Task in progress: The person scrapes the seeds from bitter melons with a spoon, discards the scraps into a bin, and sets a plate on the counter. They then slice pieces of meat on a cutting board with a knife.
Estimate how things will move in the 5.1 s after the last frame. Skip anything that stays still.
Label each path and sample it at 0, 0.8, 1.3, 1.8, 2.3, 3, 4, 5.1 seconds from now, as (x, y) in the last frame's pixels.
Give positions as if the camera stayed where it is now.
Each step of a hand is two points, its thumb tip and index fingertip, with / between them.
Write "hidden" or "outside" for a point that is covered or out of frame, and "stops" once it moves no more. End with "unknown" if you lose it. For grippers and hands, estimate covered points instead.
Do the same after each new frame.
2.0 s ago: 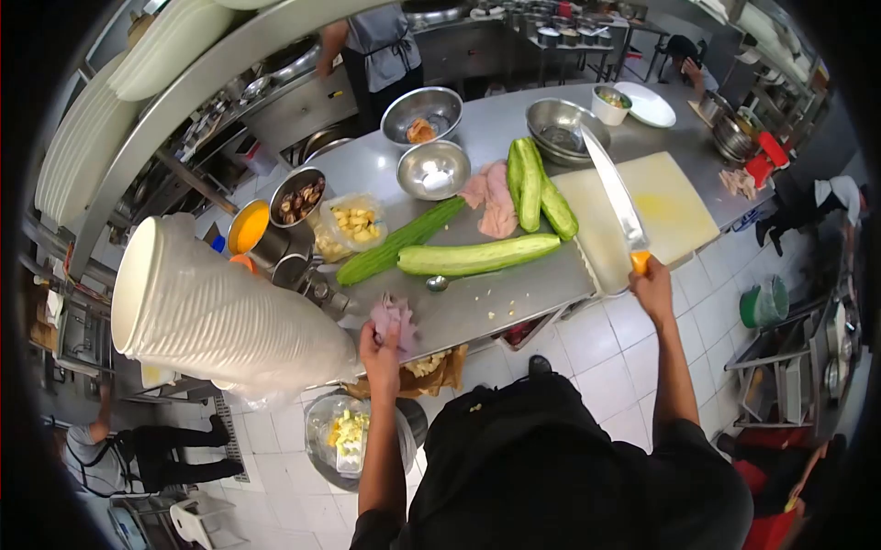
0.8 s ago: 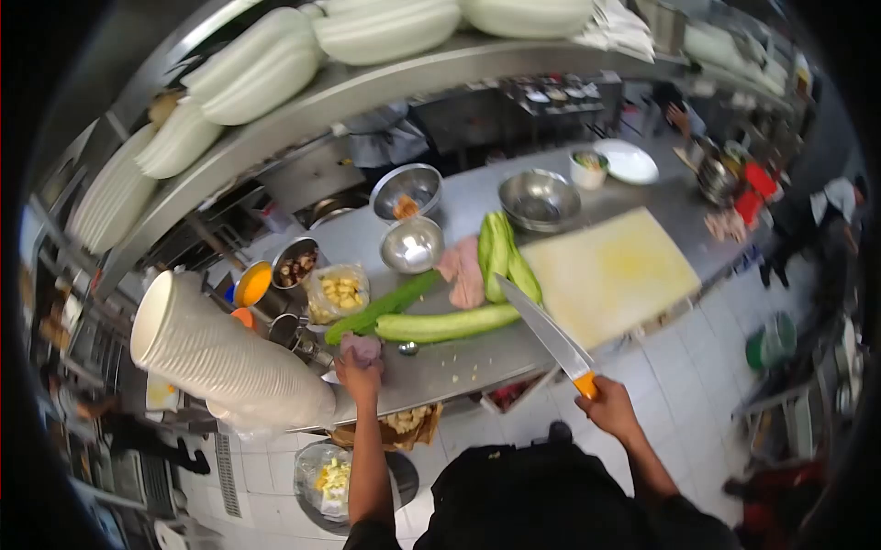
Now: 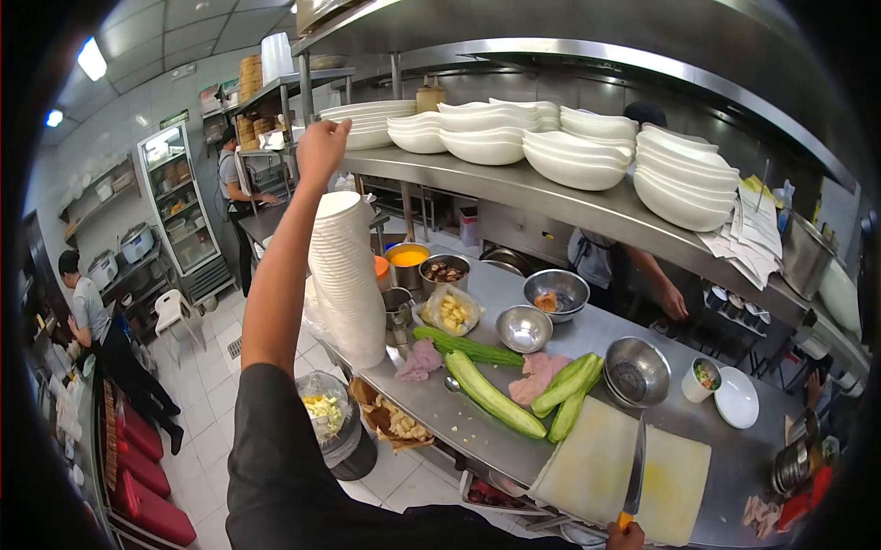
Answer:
large knife with orange handle: (636, 478) (609, 478) (592, 464) (592, 461) (573, 452) (585, 431) (630, 489) outside
white oval plate: (369, 107) (365, 105) (367, 104) (368, 101) (360, 80) (322, 261) (486, 442) (642, 469)
left hand: (349, 123)/(338, 133) (333, 101)/(323, 110) (324, 98)/(320, 104) (326, 89)/(329, 96) (313, 73)/(316, 75) (242, 244)/(243, 227) (439, 463)/(433, 458) (613, 461)/(613, 450)
right hand: (615, 522)/(618, 528) (572, 514)/(572, 520) (558, 502)/(555, 509) (555, 502)/(551, 509) (544, 490)/(539, 505) (565, 474)/(568, 488) (609, 531)/(609, 540) outside

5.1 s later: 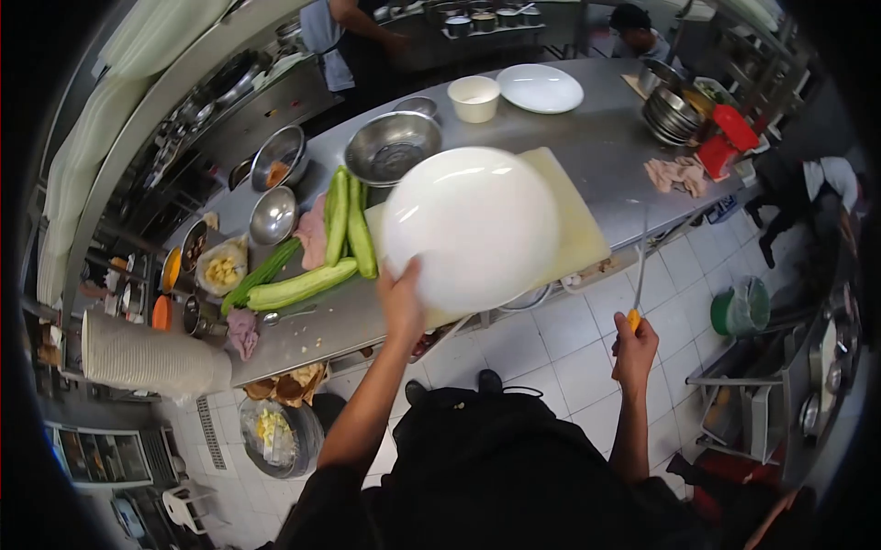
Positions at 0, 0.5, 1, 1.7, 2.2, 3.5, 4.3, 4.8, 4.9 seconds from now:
large knife with orange handle: (640, 275) (688, 389) (670, 316) (499, 237) (497, 260) (606, 257) (595, 249) (584, 234) (584, 232)
white oval plate: (471, 230) (614, 172) (611, 162) stops
browned piece of pork: (277, 172) (277, 172) (277, 172) (278, 173) (287, 175) (547, 214) stops
left hand: (416, 259)/(409, 246) (590, 175)/(581, 174) (586, 162)/(577, 161) (267, 173)/(258, 158) (279, 165)/(276, 156) (533, 219)/(542, 191) (552, 223)/(538, 203) stops
right hand: (619, 313)/(621, 328) (659, 410)/(653, 427) (641, 359)/(639, 377) (491, 305)/(500, 317) (480, 327)/(489, 339) (618, 288)/(624, 279) (622, 284)/(624, 275) (607, 265)/(612, 259) (607, 258)/(612, 253)

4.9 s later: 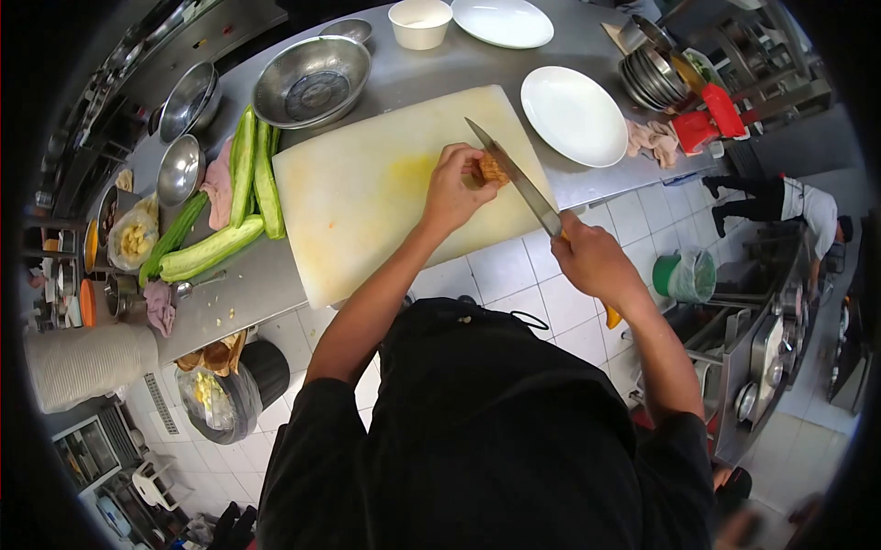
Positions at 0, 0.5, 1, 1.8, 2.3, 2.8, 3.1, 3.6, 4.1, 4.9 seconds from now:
large knife with orange handle: (535, 202) (518, 186) (521, 196) (574, 240) (575, 228) (574, 234) (547, 211) (542, 212) (553, 250) (562, 258)
browned piece of pork: (493, 168) (492, 168) (493, 169) (495, 172) (497, 172) (499, 171) (499, 171) (504, 177) (514, 191) (517, 186)
left hand: (494, 183)/(480, 156) (497, 186)/(481, 156) (495, 187)/(481, 158) (496, 191)/(484, 161) (496, 190)/(484, 159) (496, 191)/(485, 160) (497, 192)/(486, 160) (498, 200)/(491, 166) (499, 218)/(506, 186) (498, 208)/(503, 171)
right hand: (561, 240)/(566, 232) (534, 234)/(540, 226) (540, 242)/(550, 236) (606, 282)/(616, 274) (596, 253)/(606, 261) (595, 260)/(601, 264) (567, 235)/(569, 236) (564, 246)/(566, 243) (579, 306)/(587, 297) (588, 309)/(594, 302)

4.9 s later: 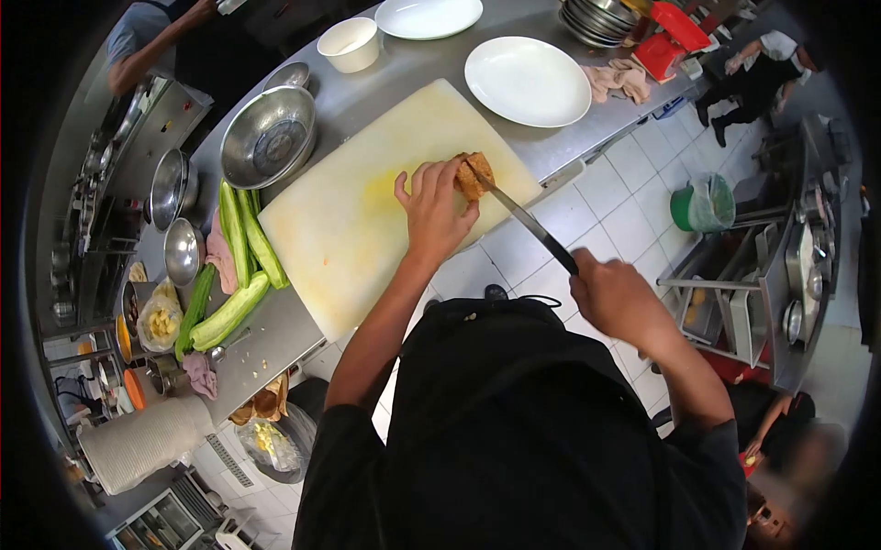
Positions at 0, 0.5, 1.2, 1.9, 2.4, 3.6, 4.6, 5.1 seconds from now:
large knife with orange handle: (540, 234) (555, 245) (546, 256) (511, 223) (481, 192) (495, 213) (544, 264) (516, 220)
browned piece of pork: (474, 176) (504, 158) (592, 163) (551, 151) (433, 128) (466, 166) (497, 159) (488, 165)
left hand: (469, 200)/(459, 165) (462, 188)/(454, 157) (463, 178)/(448, 149) (464, 179)/(446, 148) (455, 171)/(446, 151) (477, 199)/(462, 166) (464, 200)/(448, 174) (445, 160)/(433, 165)
right hand: (580, 278)/(586, 270) (593, 301)/(595, 288) (580, 303)/(583, 297) (533, 258)/(536, 251) (512, 226)/(512, 218) (520, 246)/(524, 237) (586, 323)/(588, 306) (548, 276)/(553, 273)

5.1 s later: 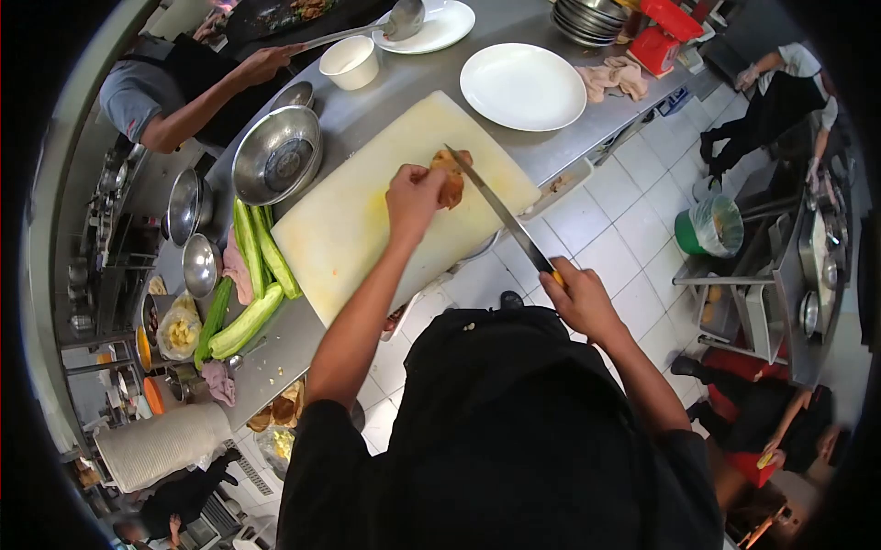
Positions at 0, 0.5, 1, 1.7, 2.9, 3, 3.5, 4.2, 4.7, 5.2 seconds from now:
large knife with orange handle: (512, 224) (466, 205) (475, 208) (466, 186) (493, 224) (497, 225) (541, 226) (536, 209) (521, 199) (493, 210)
browned piece of pork: (449, 173) (408, 167) (395, 173) (395, 173) (395, 173) (395, 173) (421, 179) (432, 179) stops
small browned strip of pork: hidden (392, 172) (395, 198) (395, 195) (397, 208) (387, 221) (365, 239) stops
left hand: (441, 170)/(431, 176) (385, 175)/(380, 187) (409, 204)/(376, 188) (409, 199)/(372, 180) (419, 214)/(374, 188) (402, 227)/(362, 196) (418, 186)/(413, 163) (439, 197)/(427, 162) (215, 328)/(214, 329) (224, 377)/(213, 376)
right hand: (546, 278)/(552, 275) (502, 233)/(510, 229) (524, 238)/(526, 230) (510, 195)/(514, 193) (553, 253)/(551, 238) (550, 252)/(551, 240) (573, 252)/(584, 259) (565, 246)/(573, 250) (544, 229)/(550, 239) (519, 250)/(527, 255)

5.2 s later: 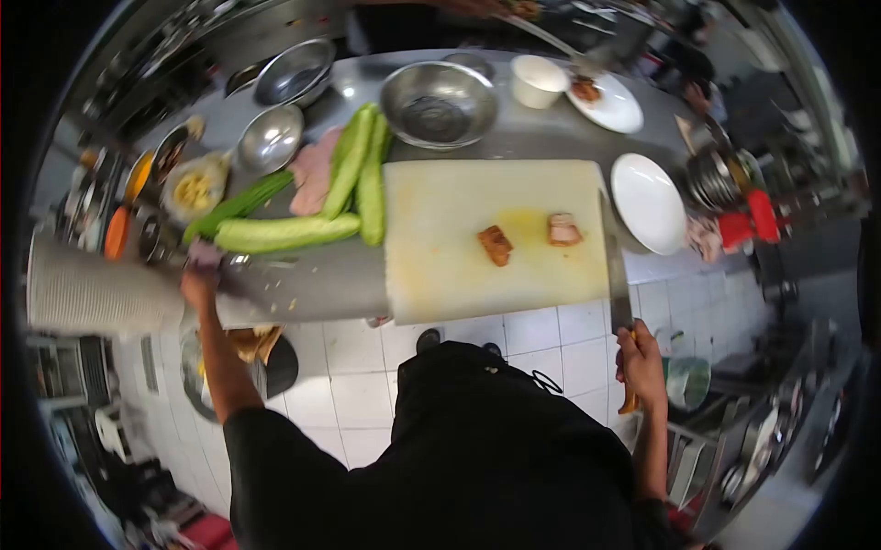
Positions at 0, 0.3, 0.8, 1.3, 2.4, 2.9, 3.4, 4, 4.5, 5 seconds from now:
large knife with orange handle: (618, 291) (615, 297) (627, 290) (628, 290) (611, 276) (586, 238) (584, 239) (603, 279) (591, 244) (601, 239)
browned piece of pork: (563, 228) (563, 228) (580, 231) (573, 241) stops
left hand: (208, 266)/(196, 258) (207, 270)/(195, 258) (580, 257)/(588, 237) (576, 259)/(580, 232) (575, 257)/(574, 236) (573, 256)/(574, 232) (571, 256)/(573, 233) (571, 254)/(572, 234) (573, 254)/(574, 236) (581, 223)/(572, 211)
right hand: (622, 331)/(621, 337) (620, 336)/(618, 341) (633, 330)/(635, 323) (637, 328)/(640, 320) (625, 312)/(629, 307) (598, 273)/(603, 266) (593, 265)/(596, 236) (615, 313)/(620, 308) (598, 276)/(603, 270) (609, 271)/(612, 270)

